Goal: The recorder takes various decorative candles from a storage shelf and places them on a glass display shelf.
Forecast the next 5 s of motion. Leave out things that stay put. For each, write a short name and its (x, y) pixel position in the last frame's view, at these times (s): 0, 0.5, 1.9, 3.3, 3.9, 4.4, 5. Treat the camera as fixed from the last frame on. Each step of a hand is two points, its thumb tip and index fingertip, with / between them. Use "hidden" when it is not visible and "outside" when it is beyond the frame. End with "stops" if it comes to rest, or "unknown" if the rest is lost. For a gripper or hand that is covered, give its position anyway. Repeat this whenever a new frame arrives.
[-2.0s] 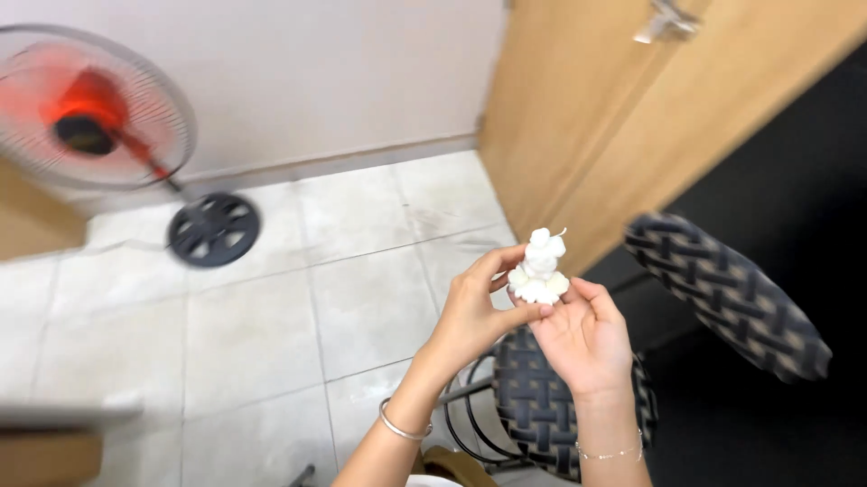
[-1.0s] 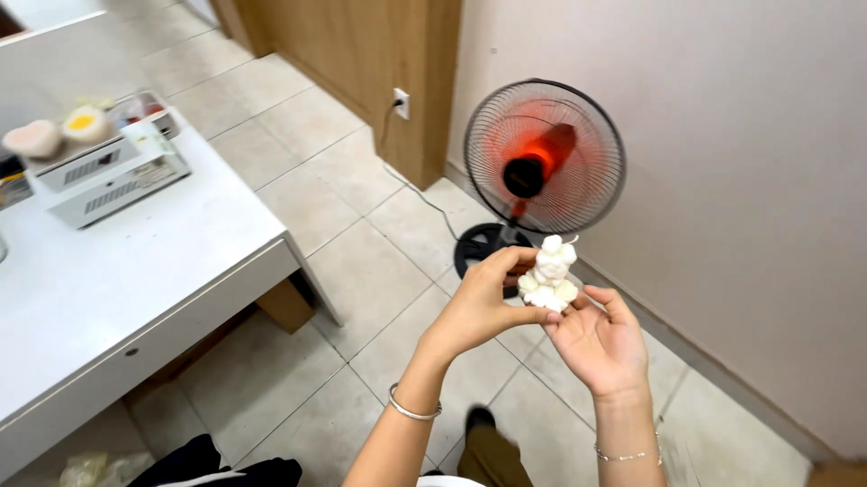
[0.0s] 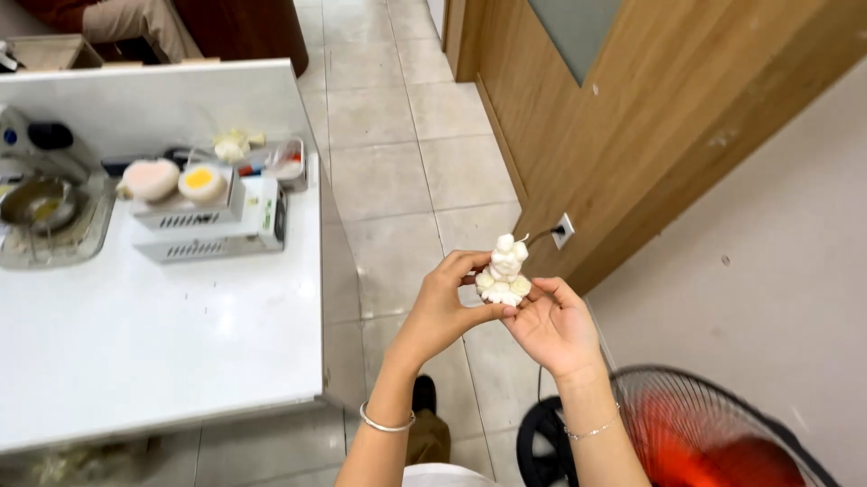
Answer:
white figurine candle with flower base: (504, 272) (477, 98) outside outside outside outside outside
left hand: (513, 309)/(497, 254) (481, 109)/(471, 83) outside outside outside outside outside
right hand: (540, 276)/(510, 264) (501, 105)/(481, 102) outside outside outside outside outside

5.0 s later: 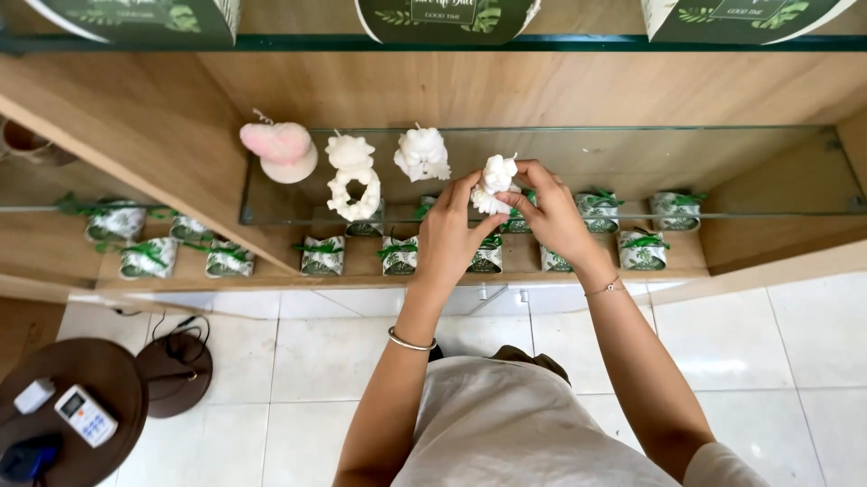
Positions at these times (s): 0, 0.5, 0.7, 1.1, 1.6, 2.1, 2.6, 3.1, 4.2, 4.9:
left hand: (507, 219)/(479, 172) (497, 223)/(470, 164) (515, 215)/(498, 172) (710, 305)/(712, 276) outside outside outside outside outside outside
right hand: (500, 195)/(507, 171) (526, 191)/(537, 154) (619, 218)/(625, 197) (764, 321)/(766, 303) outside outside outside outside outside outside

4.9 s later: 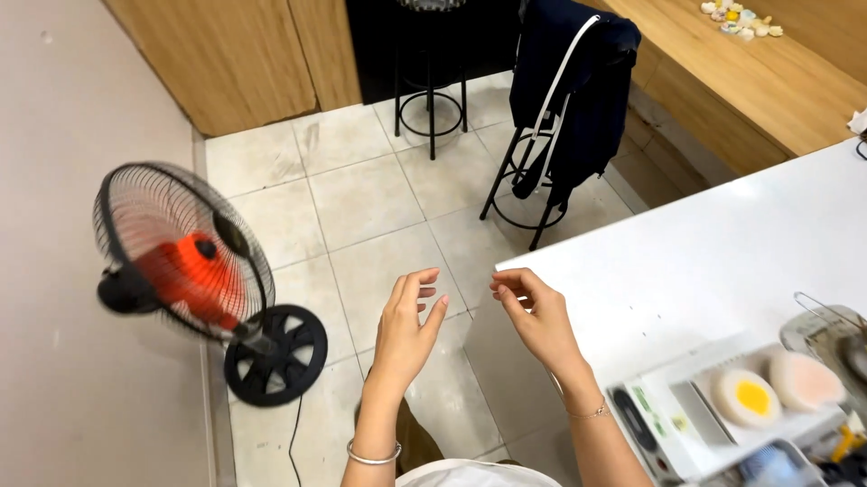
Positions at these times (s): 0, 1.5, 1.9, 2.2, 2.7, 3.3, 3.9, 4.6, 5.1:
left hand: (445, 297)/(435, 272) outside outside outside outside outside outside outside outside
right hand: (500, 287)/(494, 277) outside outside outside outside outside outside outside outside

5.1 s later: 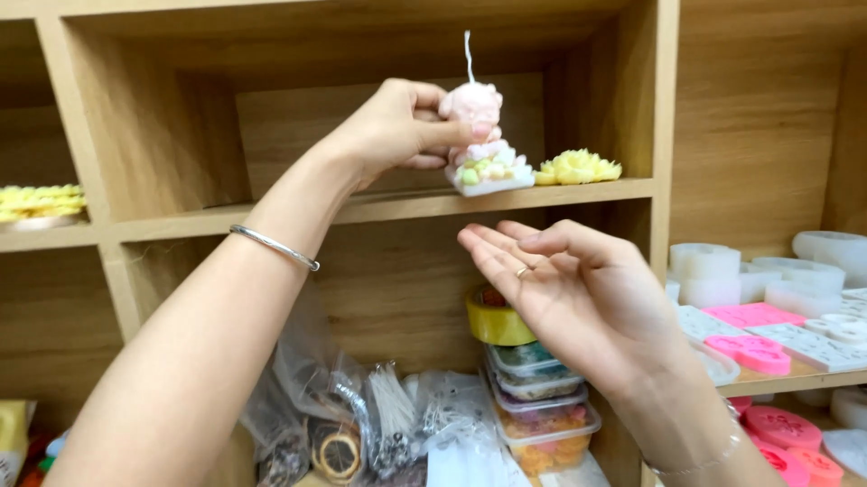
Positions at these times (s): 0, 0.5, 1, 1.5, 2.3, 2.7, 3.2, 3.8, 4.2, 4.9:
pink figurine candle with pastel flowers on a square base: (481, 139) (489, 382) outside hidden hidden hidden hidden hidden hidden hidden
left hand: (480, 132)/(471, 128) (447, 218)/(442, 214) outside unknown
right hand: (540, 239)/(494, 230) (599, 282)/(470, 278) outside unknown

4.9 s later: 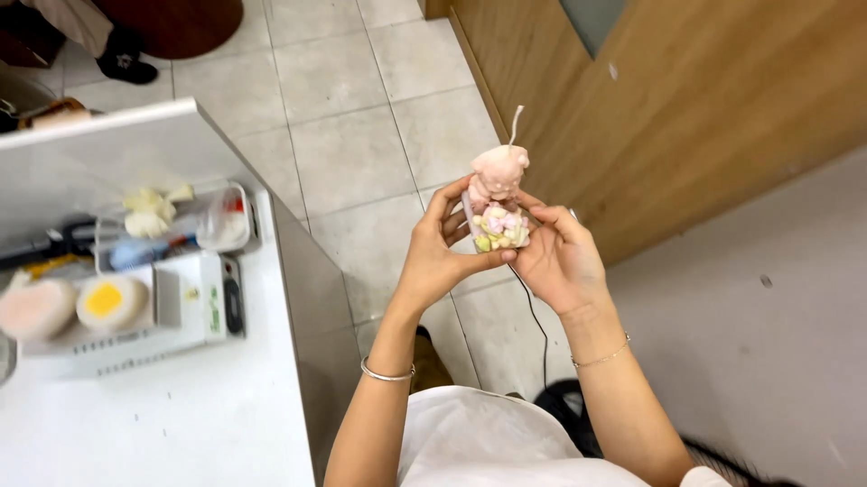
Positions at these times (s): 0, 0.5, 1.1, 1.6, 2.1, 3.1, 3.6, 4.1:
pink figurine candle with pastel flowers on a square base: (497, 200) (444, 12) outside outside outside outside outside outside
left hand: (510, 256)/(472, 177) (453, 38)/outside outside outside outside outside outside outside
right hand: (541, 206)/(506, 188) (481, 24)/(464, 24) outside outside outside outside outside outside

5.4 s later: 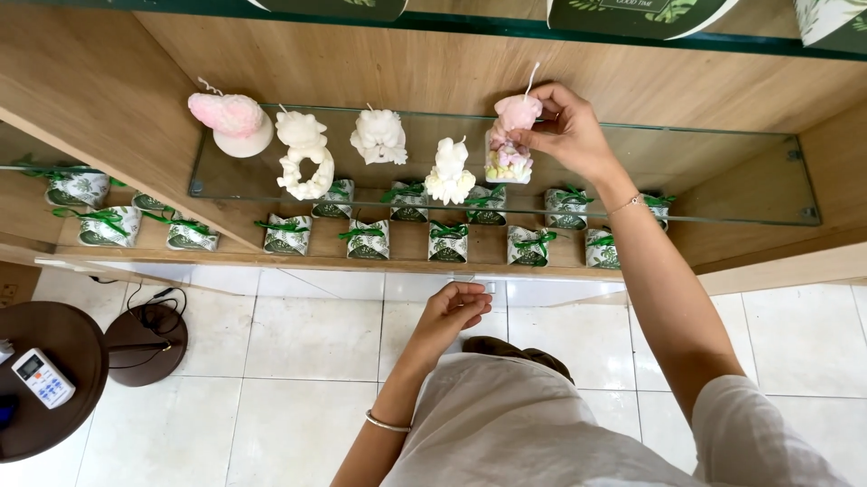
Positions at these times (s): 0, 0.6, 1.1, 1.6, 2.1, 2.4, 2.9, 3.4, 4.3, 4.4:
left hand: (479, 302)/(483, 292) (566, 295)/(572, 285) (779, 395)/(790, 384) outside outside outside outside outside outside outside
right hand: (516, 136)/(524, 105) (679, 266)/(672, 261) (820, 422)/(813, 412) outside outside outside outside outside outside outside

